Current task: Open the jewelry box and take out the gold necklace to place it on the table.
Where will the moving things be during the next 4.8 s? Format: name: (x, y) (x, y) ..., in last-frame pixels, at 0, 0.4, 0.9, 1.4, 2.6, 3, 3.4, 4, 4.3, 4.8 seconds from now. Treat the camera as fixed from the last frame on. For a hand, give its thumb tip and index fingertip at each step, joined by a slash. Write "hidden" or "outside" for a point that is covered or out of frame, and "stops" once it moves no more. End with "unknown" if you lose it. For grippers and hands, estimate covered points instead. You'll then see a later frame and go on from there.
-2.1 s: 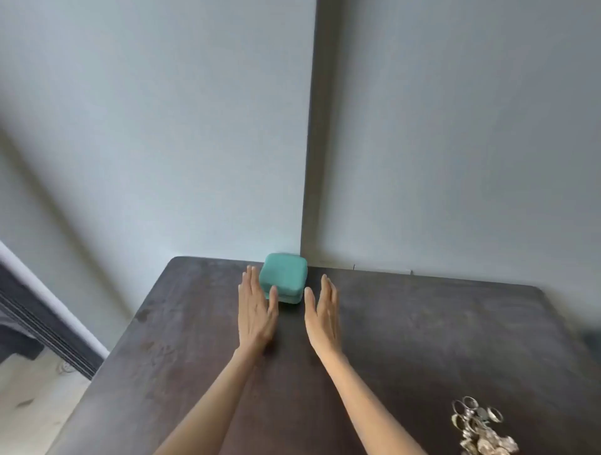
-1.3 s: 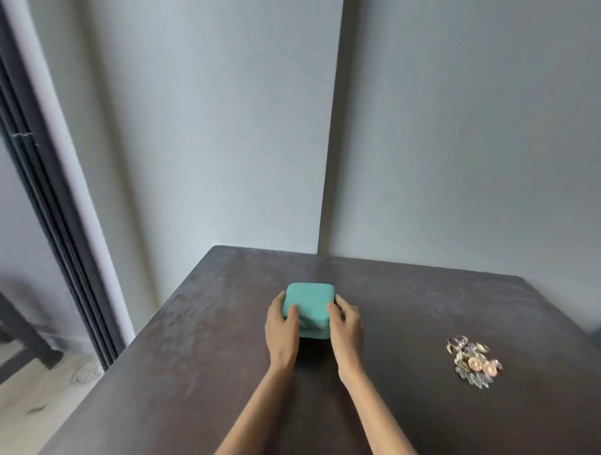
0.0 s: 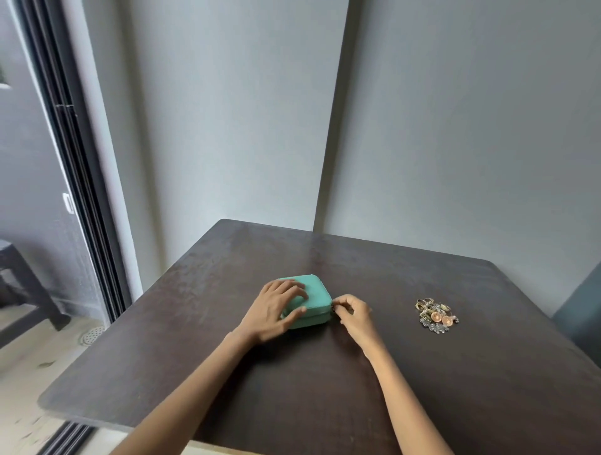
teal jewelry box: (308, 300) (313, 294) (318, 287) (314, 286) (294, 296) (294, 295) (287, 298) (287, 292) (288, 292) (256, 303)
left hand: (305, 305)/(306, 297) (312, 302)/(306, 294) (309, 308)/(312, 297) (312, 312)/(309, 318) (277, 273)/(281, 274) (275, 281)/(276, 265) (279, 298)/(281, 271) (275, 233)/(265, 261) (266, 259)/(258, 267) (244, 273)/(236, 276)
right hand: (337, 308)/(330, 305) (337, 310)/(340, 308) (319, 314)/(328, 312) (330, 299)/(340, 296) (308, 284)/(315, 273) (322, 278)/(319, 282) (313, 290)/(305, 278) (304, 307)/(305, 280) (307, 303)/(306, 280) (280, 304)/(275, 286)

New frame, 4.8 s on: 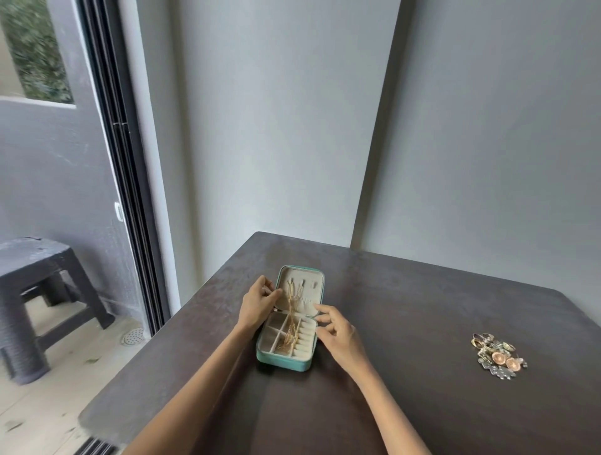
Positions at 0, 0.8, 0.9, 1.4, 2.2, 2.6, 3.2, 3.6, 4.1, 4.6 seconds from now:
gold chain necklace: (291, 324) (294, 333) (294, 333) (289, 322) (291, 306) (294, 273) (306, 247) (296, 248) (337, 296) (353, 294)
left hand: (279, 292)/(271, 295) (274, 292)/(275, 275) (274, 293)/(275, 274) (274, 292)/(276, 276) (289, 304)/(300, 301) (290, 315)/(301, 308) (286, 318)/(295, 311) (283, 294)/(292, 281) (325, 230)/(328, 234) (365, 208)/(367, 226)
right hand: (317, 329)/(312, 309) (289, 288)/(291, 293) (292, 285)/(292, 293) (286, 263)/(287, 268) (299, 245)/(293, 240) (310, 215)/(305, 209) (325, 175)/(322, 168) (317, 187)/(314, 181) (326, 217)/(327, 209) (364, 241)/(361, 232)

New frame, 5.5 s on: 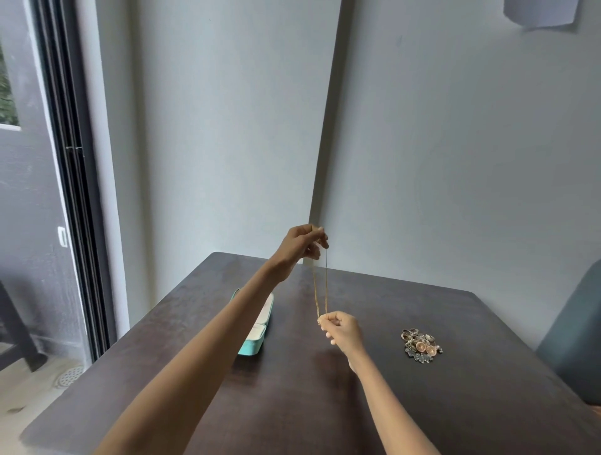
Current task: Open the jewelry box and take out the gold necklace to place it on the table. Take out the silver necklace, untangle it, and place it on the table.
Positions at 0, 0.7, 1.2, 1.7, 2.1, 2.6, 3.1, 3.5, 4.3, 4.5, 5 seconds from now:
teal jewelry box: (255, 333) (255, 333) (255, 333) (255, 333) (255, 333) (255, 333) (255, 333) (255, 333) (255, 333) (255, 333) (239, 333)
gold chain necklace: (320, 286) (355, 326) (362, 373) (358, 342) (357, 336) (359, 337) (363, 329) (365, 333) (353, 340) stops
left hand: (322, 230)/(325, 242) (359, 256)/(361, 268) (365, 296)/(366, 308) (347, 308)/(343, 314) (338, 310)/(344, 306) (343, 306)/(350, 306) (342, 303)/(351, 303) (342, 304)/(353, 305) (338, 300)/(342, 296) (318, 291)/(322, 289) (243, 318)/(243, 316)
right hand: (321, 321)/(320, 323) (351, 272)/(350, 271) (363, 311)/(366, 321) (360, 316)/(360, 318) (364, 315)/(365, 314) (370, 356)/(353, 364) (372, 357)/(355, 358) (373, 360)/(361, 367) (366, 344)/(356, 341) (330, 316)/(325, 316) (256, 331)/(263, 320)

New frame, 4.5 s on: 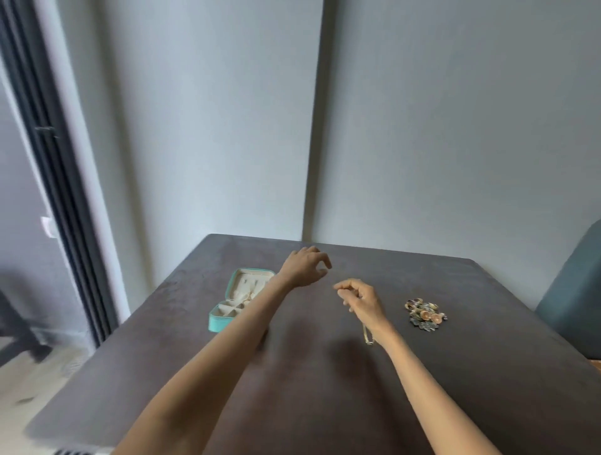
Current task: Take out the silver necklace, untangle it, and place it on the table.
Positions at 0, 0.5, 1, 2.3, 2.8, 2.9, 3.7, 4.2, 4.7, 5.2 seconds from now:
teal jewelry box: (237, 300) (241, 313) (240, 319) (239, 314) (240, 315) (242, 315) (233, 313) stops
thin silver pendant necklace: (247, 296) (247, 296) (248, 300) (243, 297) (245, 297) (247, 297) (241, 285) (270, 272) (294, 267) (304, 270)
left hand: (320, 267)/(323, 264) (244, 298)/(243, 296) (247, 292)/(243, 290) (248, 272)/(250, 277) (248, 273)/(253, 278) (253, 272)/(256, 277) (252, 242)/(250, 249) (282, 255)/(280, 263) (288, 245)/(287, 259) (313, 259)/(315, 266)
right hand: (333, 291)/(328, 291) (259, 310)/(264, 299) (258, 315)/(252, 301) (257, 311)/(252, 309) (257, 311)/(252, 310) (257, 311)/(252, 311) (258, 311)/(248, 314) (280, 264)/(278, 260) (310, 263)/(304, 262) (326, 257)/(324, 263)

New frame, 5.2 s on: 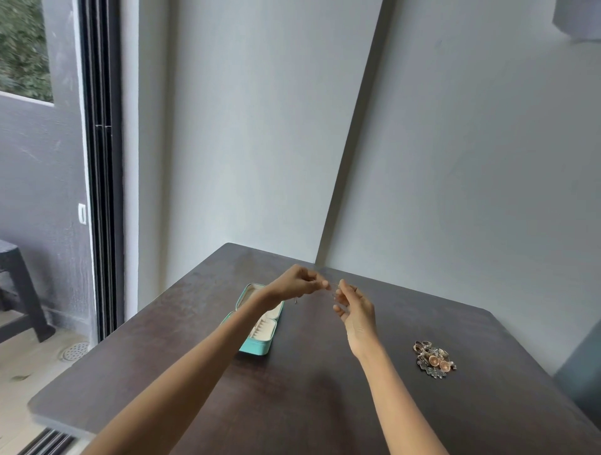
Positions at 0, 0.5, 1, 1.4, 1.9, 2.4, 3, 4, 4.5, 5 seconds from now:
thin silver pendant necklace: (317, 293) (333, 294) (332, 326) (324, 326) (320, 323) (321, 330) (323, 336) (323, 340) stops
left hand: (328, 282)/(330, 290) (322, 298)/(326, 300) (335, 292)/(338, 296) (336, 304)/(335, 305) (326, 289)/(331, 294) (320, 284)/(322, 286) (315, 307)/(333, 311) (331, 319)/(331, 323) stops
right hand: (342, 283)/(339, 289) (361, 282)/(359, 287) (335, 290)/(333, 290) (341, 287)/(340, 289) (349, 302)/(347, 301) (349, 307)/(349, 308) (348, 302)/(346, 303) (357, 307)/(357, 308) (337, 320)/(334, 322) (335, 320)/(332, 324)

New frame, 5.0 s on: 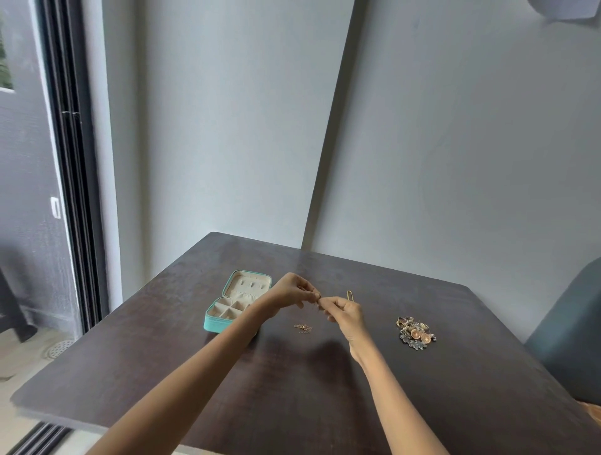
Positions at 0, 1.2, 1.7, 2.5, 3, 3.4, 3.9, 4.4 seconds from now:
thin silver pendant necklace: (306, 321) (311, 325) (319, 327) (317, 325) (323, 311) stops
left hand: (317, 297)/(318, 300) (294, 284)/(305, 288) (329, 315)/(328, 312) (324, 304)/(326, 306) (306, 305)/(306, 302) (307, 306)/(308, 303) (297, 310)/(300, 303) (297, 304)/(289, 301)
right hand: (320, 301)/(317, 304) (338, 306)/(338, 304) (336, 298)/(335, 299) (340, 302)/(339, 304) (349, 297)/(357, 312) (349, 299)/(354, 312) (342, 297)/(348, 321) (346, 298)/(344, 306)

